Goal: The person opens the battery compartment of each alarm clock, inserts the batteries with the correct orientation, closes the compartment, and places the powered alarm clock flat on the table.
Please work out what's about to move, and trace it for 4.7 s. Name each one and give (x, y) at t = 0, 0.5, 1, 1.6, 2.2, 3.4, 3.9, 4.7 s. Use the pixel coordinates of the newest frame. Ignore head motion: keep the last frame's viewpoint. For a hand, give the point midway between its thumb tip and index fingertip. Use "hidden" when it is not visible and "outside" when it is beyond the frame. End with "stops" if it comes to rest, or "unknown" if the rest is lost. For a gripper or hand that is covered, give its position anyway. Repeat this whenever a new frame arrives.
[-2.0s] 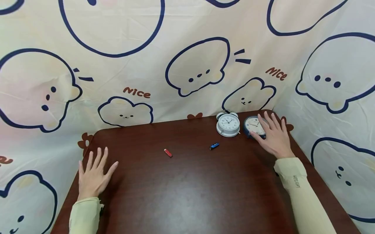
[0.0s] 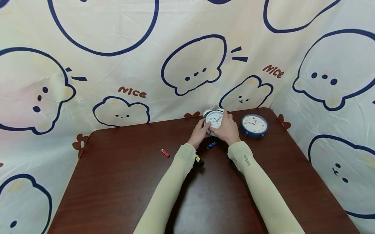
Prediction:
white twin-bell alarm clock: (214, 120) (204, 124) (194, 127) (193, 129) (193, 130) (191, 130) (193, 130) (193, 132)
left hand: (205, 119) (193, 122) (182, 125) (181, 127) (188, 131) (185, 132) (186, 134) (186, 130)
right hand: (214, 117) (204, 120) (201, 122) (199, 126) (198, 127) (193, 132) stops

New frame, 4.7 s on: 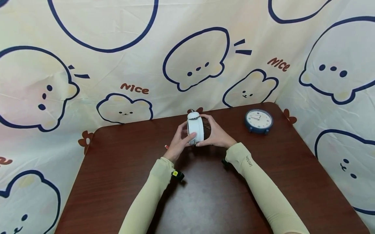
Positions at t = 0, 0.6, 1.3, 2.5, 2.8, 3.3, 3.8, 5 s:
white twin-bell alarm clock: (196, 129) (192, 128) (193, 128) (191, 130) stops
black battery cover: hidden hidden (200, 135) (191, 137) (190, 137) (188, 139) (187, 138) (195, 131)
left hand: (188, 126) (185, 126) (185, 126) (180, 129) stops
right hand: (195, 128) (194, 128) (193, 128) (192, 129) (191, 129) (187, 137) (186, 141) (192, 132)

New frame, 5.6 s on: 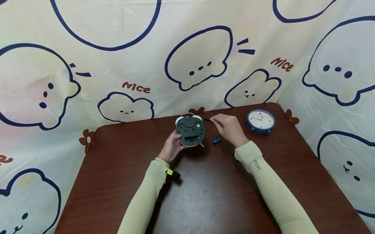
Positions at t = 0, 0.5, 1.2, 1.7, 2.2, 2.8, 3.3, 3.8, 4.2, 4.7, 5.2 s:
black battery cover: (208, 120) (216, 124) (220, 130) (222, 131) (222, 131) (222, 132) hidden hidden hidden hidden hidden
left hand: (179, 131) (178, 130) (178, 131) (179, 131) (178, 131) (178, 130) (180, 130) (181, 130) (179, 127) (169, 139) (167, 145)
right hand: (207, 120) (213, 122) (217, 128) (219, 129) (220, 129) (219, 127) (204, 122) (195, 124) (197, 123) (200, 122) (201, 123)

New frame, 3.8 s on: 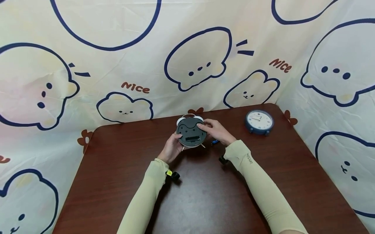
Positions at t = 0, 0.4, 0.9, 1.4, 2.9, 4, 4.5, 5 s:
red battery: hidden hidden hidden (169, 144) (169, 124) (162, 125) (178, 132) (192, 138)
left hand: (180, 130) (178, 127) (168, 139) (166, 145) (168, 127) (155, 125) (174, 132) (188, 139)

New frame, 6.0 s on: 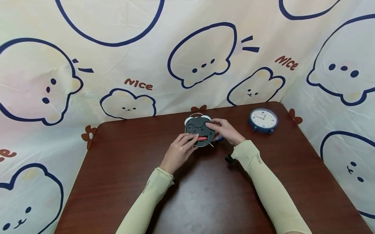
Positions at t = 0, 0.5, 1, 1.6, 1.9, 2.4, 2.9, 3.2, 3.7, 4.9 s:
black battery cover: hidden hidden hidden hidden hidden hidden hidden (223, 130) (223, 130) (218, 124)
left hand: (195, 142) (194, 143) (195, 141) (195, 143) (186, 133) (186, 131) (182, 131) stops
right hand: (203, 123) (202, 123) (202, 123) (203, 122) (203, 123) (201, 124) (210, 118) (219, 123) (220, 129) (215, 122)

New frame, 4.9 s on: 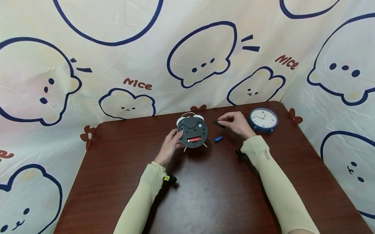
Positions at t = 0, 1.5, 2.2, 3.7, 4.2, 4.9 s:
black battery cover: (217, 124) (207, 129) (194, 140) (192, 138) stops
right hand: (215, 122) (206, 130) (195, 141) (191, 141) (190, 141) (190, 145)

